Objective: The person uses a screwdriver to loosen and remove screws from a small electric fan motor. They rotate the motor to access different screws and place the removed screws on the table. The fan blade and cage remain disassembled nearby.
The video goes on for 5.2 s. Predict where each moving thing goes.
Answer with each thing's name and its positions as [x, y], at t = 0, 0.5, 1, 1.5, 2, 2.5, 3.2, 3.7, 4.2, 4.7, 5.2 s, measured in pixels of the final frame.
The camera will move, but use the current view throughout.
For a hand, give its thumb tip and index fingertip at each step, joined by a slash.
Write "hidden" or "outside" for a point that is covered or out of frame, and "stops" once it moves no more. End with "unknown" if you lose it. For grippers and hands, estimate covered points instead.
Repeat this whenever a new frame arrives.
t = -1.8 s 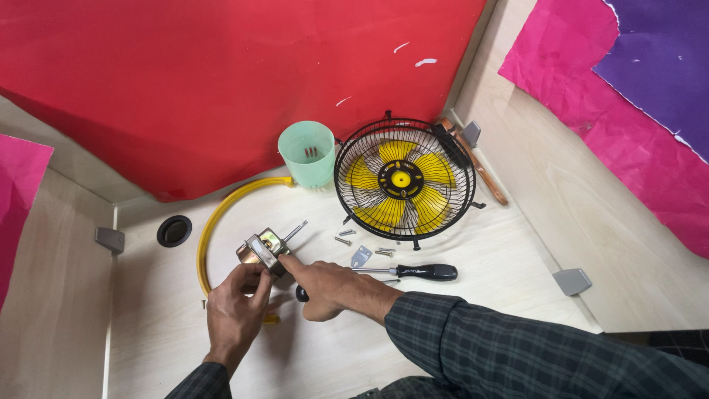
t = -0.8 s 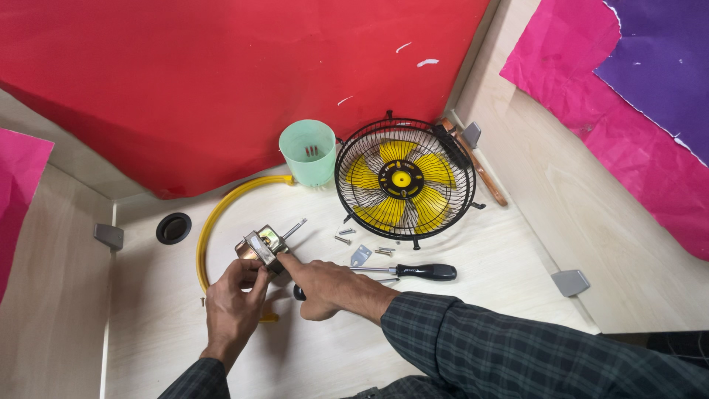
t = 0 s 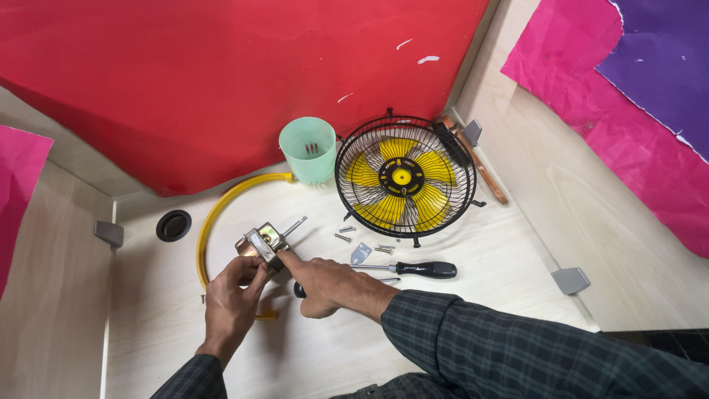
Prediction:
black-handled Phillips screwdriver: [301, 289] [301, 289] [300, 290] [298, 290] [307, 229] [331, 221] [325, 229] [324, 230] [320, 239] [320, 260] [318, 258]
left hand: [264, 269]/[261, 267] [268, 271]/[263, 265] [269, 275]/[259, 269] [262, 271]/[259, 266] [263, 271]/[259, 266] [278, 269]/[255, 267] [267, 267]/[252, 266] [267, 267]/[252, 267] [259, 270]/[248, 265] [258, 267]/[246, 255] [256, 268]/[243, 258]
right hand: [317, 306]/[286, 248] [318, 306]/[285, 249] [316, 306]/[286, 249] [314, 307]/[284, 252] [285, 228]/[284, 203] [367, 168]/[363, 186] [357, 178]/[354, 203] [355, 190]/[355, 204] [341, 214]/[344, 215] [343, 269]/[337, 259] [333, 271]/[330, 255]

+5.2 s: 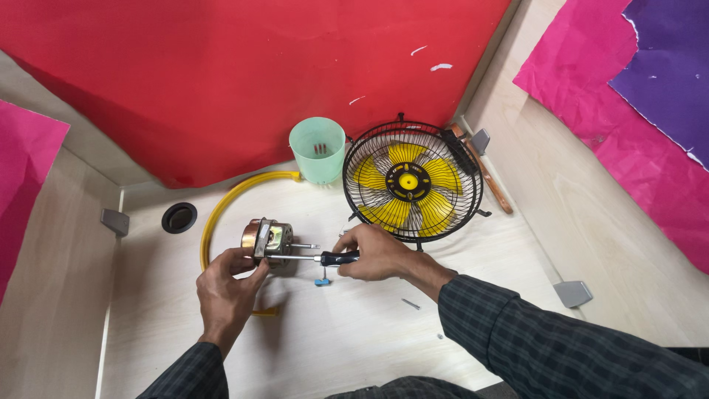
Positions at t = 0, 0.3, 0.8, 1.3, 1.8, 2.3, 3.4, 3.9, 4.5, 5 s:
black-handled Phillips screwdriver: [327, 258] [324, 260] [324, 259] [324, 257] [332, 248] [303, 239] [284, 257] [319, 234] [330, 249] [335, 258]
left hand: [264, 266]/[251, 255] [263, 265]/[249, 255] [264, 265]/[250, 255] [265, 266]/[250, 254] [266, 266]/[251, 254] [264, 268]/[261, 264] [263, 269]/[259, 269] [267, 273]/[258, 265] [280, 262]/[264, 256] [271, 268]/[250, 257]
right hand: [341, 271]/[339, 256] [336, 267]/[334, 262] [335, 266]/[329, 259] [335, 264]/[328, 254] [338, 265]/[347, 250] [306, 268]/[302, 263] [289, 287]/[273, 271] [314, 265]/[305, 251] [332, 264]/[333, 260] [335, 273]/[342, 264]

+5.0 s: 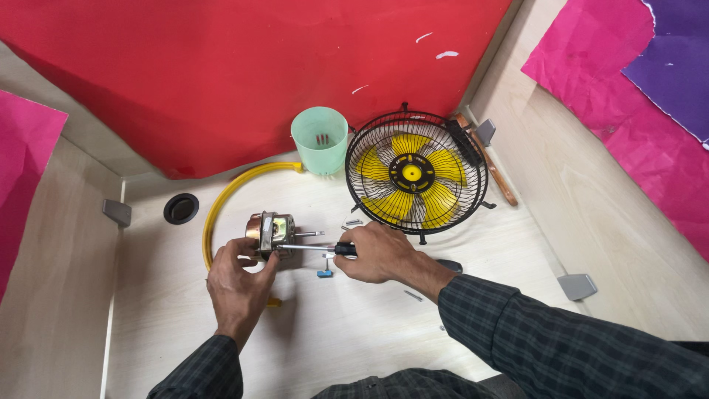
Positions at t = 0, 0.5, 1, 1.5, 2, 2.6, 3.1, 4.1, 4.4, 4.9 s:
black-handled Phillips screwdriver: [339, 248] [337, 251] [337, 246] [335, 242] [336, 237] [331, 243] [332, 237] [315, 227] [301, 237] [300, 241]
right hand: [339, 263]/[346, 254] [337, 264]/[343, 254] [348, 256]/[344, 236] [352, 250]/[338, 229] [354, 248]/[340, 231] [347, 250]/[335, 235] [349, 246]/[341, 237] [305, 247]/[298, 241] [300, 257]/[284, 245] [300, 263]/[283, 243]

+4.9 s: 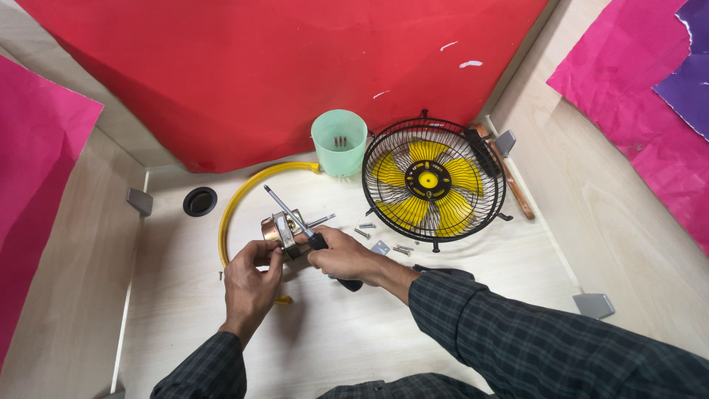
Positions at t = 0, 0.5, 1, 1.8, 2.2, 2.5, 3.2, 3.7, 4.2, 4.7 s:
black-handled Phillips screwdriver: [314, 238] [315, 236] [322, 234] [320, 236] [321, 235] [336, 228] [350, 238] stops
right hand: [313, 259]/[297, 240] [314, 260]/[297, 241] [319, 259]/[300, 242] [318, 260]/[299, 243] [319, 260]/[300, 244] [326, 245]/[321, 242] [367, 254]/[360, 242] [372, 246]/[355, 232] [373, 243]/[354, 232] [374, 245]/[360, 235]

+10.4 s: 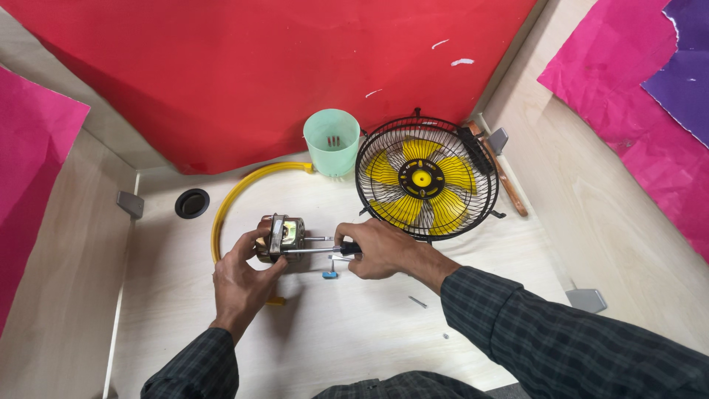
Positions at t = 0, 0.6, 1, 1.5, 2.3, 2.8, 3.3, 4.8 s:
black-handled Phillips screwdriver: [346, 248] [347, 246] [348, 245] [347, 238] [357, 247] [322, 231] [314, 245] [309, 252]
left hand: [285, 264]/[265, 234] [285, 264]/[267, 235] [286, 263]/[266, 234] [286, 263]/[267, 233] [286, 261]/[271, 250] [286, 264]/[274, 253] stops
right hand: [360, 261]/[344, 244] [360, 258]/[352, 244] [365, 250]/[350, 235] [364, 250]/[349, 237] [369, 264]/[368, 256] [321, 252]/[309, 242] [314, 263]/[296, 242] [318, 271]/[292, 249]

